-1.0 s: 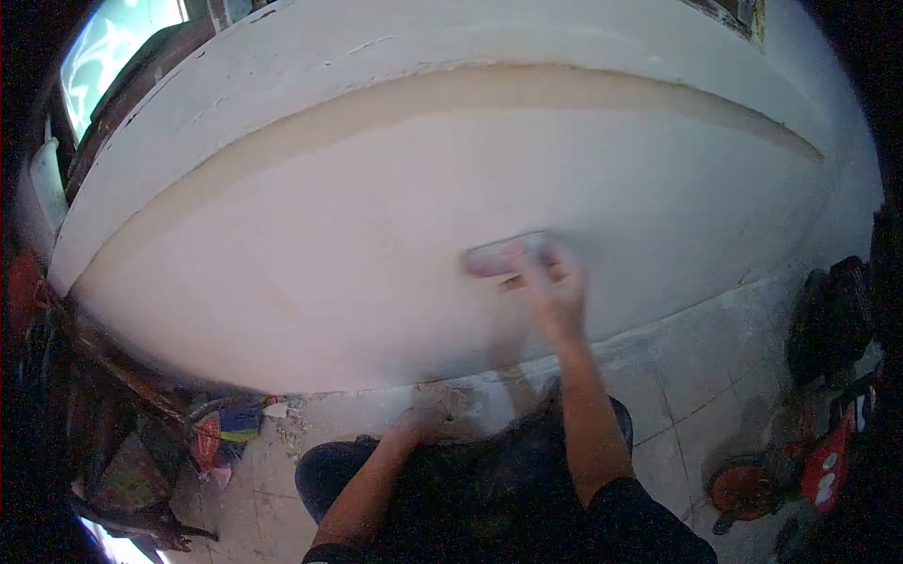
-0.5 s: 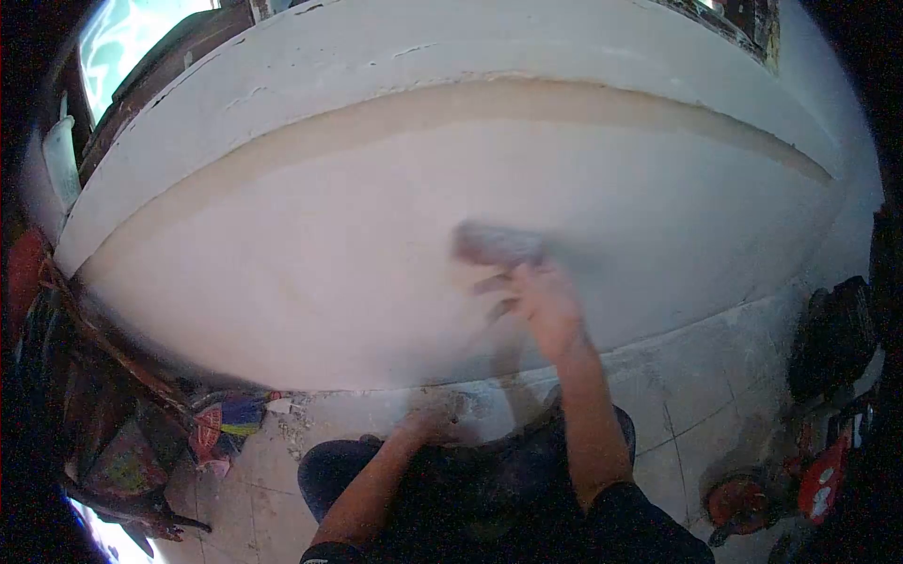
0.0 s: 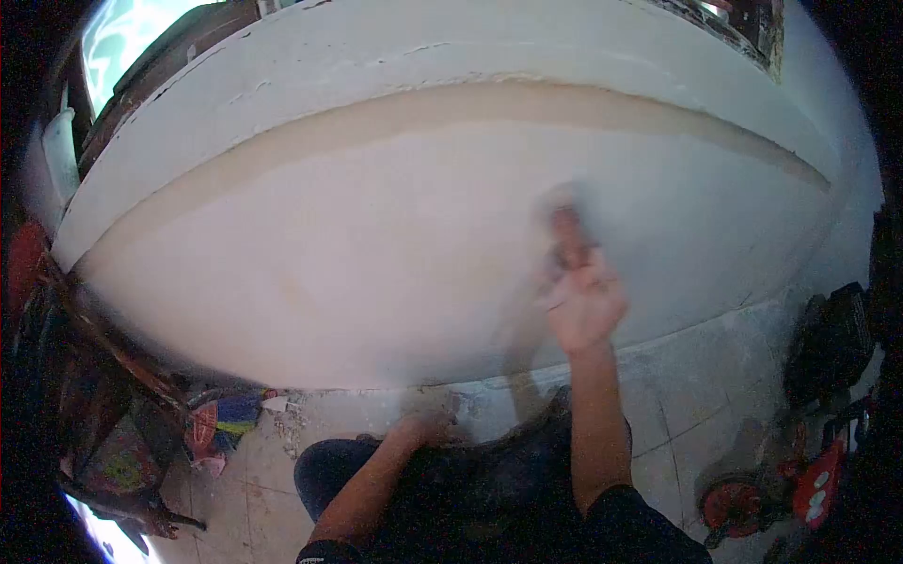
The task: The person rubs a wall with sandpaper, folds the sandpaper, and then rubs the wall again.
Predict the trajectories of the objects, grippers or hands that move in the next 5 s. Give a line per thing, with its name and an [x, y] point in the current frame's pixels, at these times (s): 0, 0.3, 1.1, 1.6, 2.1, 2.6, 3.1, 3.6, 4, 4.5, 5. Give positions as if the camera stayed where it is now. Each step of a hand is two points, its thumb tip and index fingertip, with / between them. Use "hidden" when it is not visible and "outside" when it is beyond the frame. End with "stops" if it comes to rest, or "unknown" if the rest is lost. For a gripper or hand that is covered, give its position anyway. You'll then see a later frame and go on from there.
curled brown sandpaper: [567, 223] [621, 213] [507, 229] [599, 211] [630, 213] [528, 230] [532, 229] [590, 216] [591, 216] [599, 216] [617, 211]
right hand: [603, 262]/[569, 220] [659, 257]/[632, 200] [579, 276]/[522, 214] [634, 240]/[605, 202] [660, 237]/[637, 201] [572, 243]/[536, 219] [572, 248]/[543, 220] [587, 253]/[589, 204] [583, 242]/[587, 210] [593, 243]/[604, 207] [613, 248]/[605, 226]

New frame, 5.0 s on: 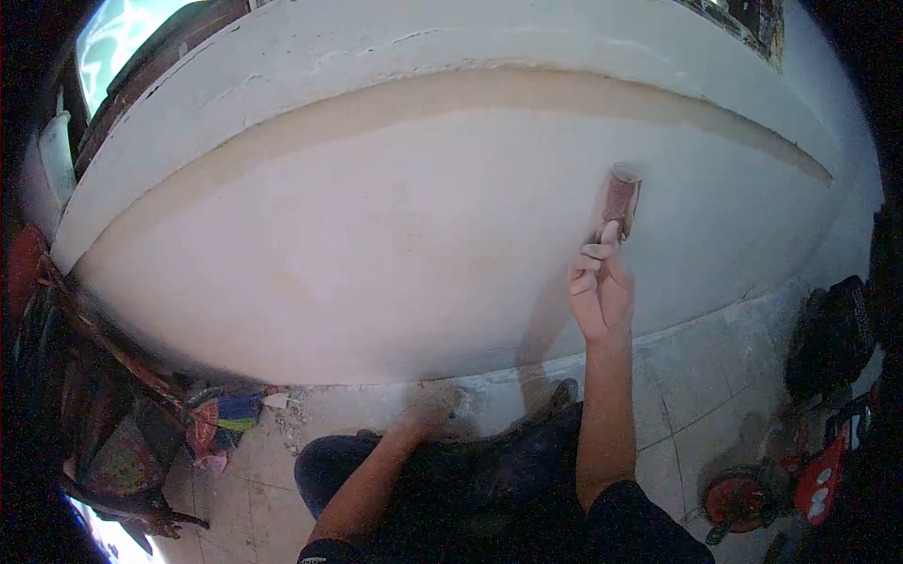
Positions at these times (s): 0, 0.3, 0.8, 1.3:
curled brown sandpaper: [619, 202] [626, 194] [615, 201] [503, 236]
right hand: [616, 239]/[607, 217] [636, 231]/[618, 203] [636, 227]/[615, 199] [546, 234]/[520, 231]

